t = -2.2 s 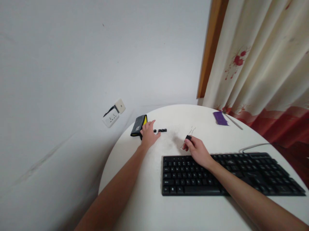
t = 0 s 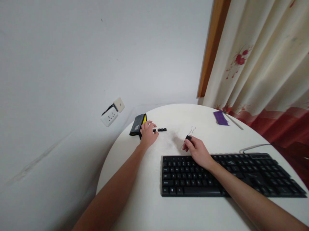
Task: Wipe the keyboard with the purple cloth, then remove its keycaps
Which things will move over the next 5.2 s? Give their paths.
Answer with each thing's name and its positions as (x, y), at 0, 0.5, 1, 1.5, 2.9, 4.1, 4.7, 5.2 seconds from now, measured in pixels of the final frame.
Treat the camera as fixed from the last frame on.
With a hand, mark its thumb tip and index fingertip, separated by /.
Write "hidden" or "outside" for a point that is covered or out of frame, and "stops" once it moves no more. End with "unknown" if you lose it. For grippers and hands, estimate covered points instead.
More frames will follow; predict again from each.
wire keycap puller with black handle: (188, 138) (189, 137) (188, 139) (188, 140) (187, 140) (187, 141) (187, 150) (189, 145)
left hand: (155, 132)/(156, 128) (148, 129)/(153, 122) (153, 133)/(152, 125) (153, 133)/(152, 124) (153, 133)/(153, 124) (183, 159)/(185, 157) (182, 160)/(183, 157) (183, 161)/(187, 158)
right hand: (185, 139)/(184, 148) (185, 139)/(184, 147) (185, 141)/(184, 149) (184, 142)/(184, 149) (184, 142)/(184, 150) (184, 144)/(186, 150) (185, 153)/(187, 158) (187, 148)/(189, 156)

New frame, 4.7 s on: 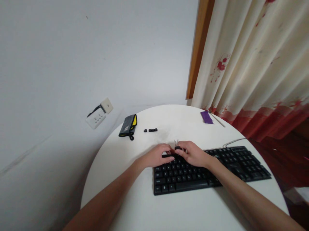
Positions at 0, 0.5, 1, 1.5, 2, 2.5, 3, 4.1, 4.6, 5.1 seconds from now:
wire keycap puller with black handle: (178, 148) (180, 143) (184, 139) (184, 142) stops
black keycap: hidden hidden (179, 152) (177, 150) (177, 149) (177, 147) (161, 129) stops
left hand: (174, 159)/(175, 156) (174, 159)/(178, 156) (175, 157)/(177, 152) (180, 154)/(180, 149) (180, 153)/(184, 149) (177, 148)/(178, 145) (162, 132)/(163, 130) (161, 132)/(161, 127) stops
right hand: (176, 151)/(178, 156) (178, 146)/(180, 154) (181, 141)/(181, 149) stops

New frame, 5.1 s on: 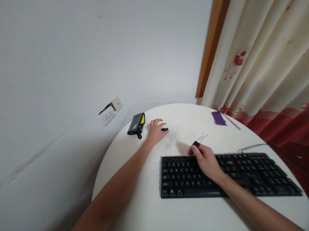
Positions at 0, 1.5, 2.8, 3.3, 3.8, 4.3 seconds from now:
wire keycap puller with black handle: (196, 144) (196, 145) (198, 151) (197, 142) stops
left hand: (167, 131)/(167, 125) (166, 131)/(165, 123) (184, 154)/(187, 156) (184, 153)/(187, 156) (186, 156)/(185, 152) (185, 155)/(188, 153)
right hand: (192, 145)/(189, 153) (191, 146)/(190, 154) (194, 154)/(195, 157) (195, 143)/(195, 150) (191, 147)/(188, 152) (192, 146)/(190, 153)

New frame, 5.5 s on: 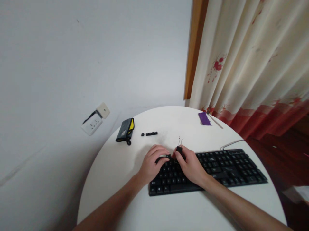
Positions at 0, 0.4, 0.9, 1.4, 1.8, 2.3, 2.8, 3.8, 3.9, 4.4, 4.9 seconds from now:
wire keycap puller with black handle: (179, 150) (175, 153) (179, 158) (177, 156) (168, 130) (166, 130) (165, 131) (168, 127) (172, 123) (194, 141) (194, 147)
black keycap: (171, 157) (167, 155) (169, 157) (167, 153) (163, 132) stops
left hand: (168, 159)/(170, 156) (168, 157)/(168, 153) (170, 160)/(169, 156) (167, 156)/(167, 153) (148, 141)/(154, 145) (148, 140)/(154, 146) (149, 141)/(155, 146) (151, 142)/(156, 147) (151, 142)/(156, 147) (153, 143)/(157, 148) (155, 143)/(159, 149)
right hand: (176, 153)/(174, 157) (174, 157)/(171, 161) (173, 159)/(169, 159) (170, 157)/(167, 156) (165, 134)/(164, 132) (163, 135)/(163, 133) (163, 135)/(162, 134) (164, 131)/(164, 130) (168, 124)/(167, 126) (186, 140)/(184, 142) (188, 146)/(187, 152)

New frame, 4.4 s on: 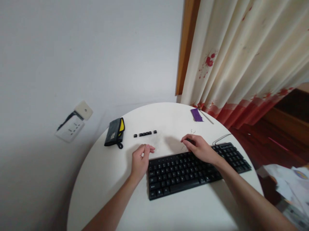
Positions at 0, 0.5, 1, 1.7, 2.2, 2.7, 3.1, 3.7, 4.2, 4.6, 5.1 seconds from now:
wire keycap puller with black handle: (191, 141) (191, 146) (190, 145) (181, 158) (180, 159) (181, 158) (183, 156) (178, 165) (182, 152) (166, 128) (163, 129)
black keycap: hidden hidden hidden (168, 159) (165, 161) (167, 160) (165, 158) (167, 163) (169, 151) (161, 133) (159, 132)
left hand: (149, 146)/(154, 150) (151, 146)/(156, 151) (154, 147)/(158, 154) (167, 162)/(168, 156) (168, 167)/(167, 157) (168, 163)/(168, 160) (166, 160)/(166, 156) (170, 168)/(167, 162) (158, 155)/(161, 154) (149, 149)/(156, 153) (149, 149)/(156, 153)
right hand: (184, 141)/(181, 142) (184, 145)/(184, 151) (185, 146)/(184, 152) (175, 159)/(171, 159) (174, 159)/(171, 159) (173, 157)/(172, 158) (178, 155)/(174, 160) (170, 166)/(166, 163) (171, 152)/(170, 151) (164, 134)/(163, 133) (161, 134)/(161, 133)

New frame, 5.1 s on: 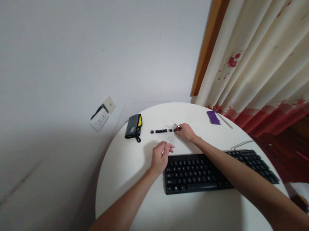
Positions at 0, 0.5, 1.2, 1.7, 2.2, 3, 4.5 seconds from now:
wire keycap puller with black handle: (178, 127) (177, 127) (185, 121) (216, 138) (217, 147) (212, 148) (202, 161)
left hand: (169, 144)/(174, 149) (170, 144)/(174, 150) (170, 144)/(174, 150) (170, 144)/(175, 149) (170, 144)/(175, 149) (171, 145)/(175, 150) (185, 158)/(187, 153)
right hand: (177, 132)/(176, 131) (175, 132)/(175, 131) (181, 123)/(180, 123) (215, 130)/(209, 136) (209, 144)/(207, 149) (205, 145)/(205, 152) (195, 161)/(190, 160)

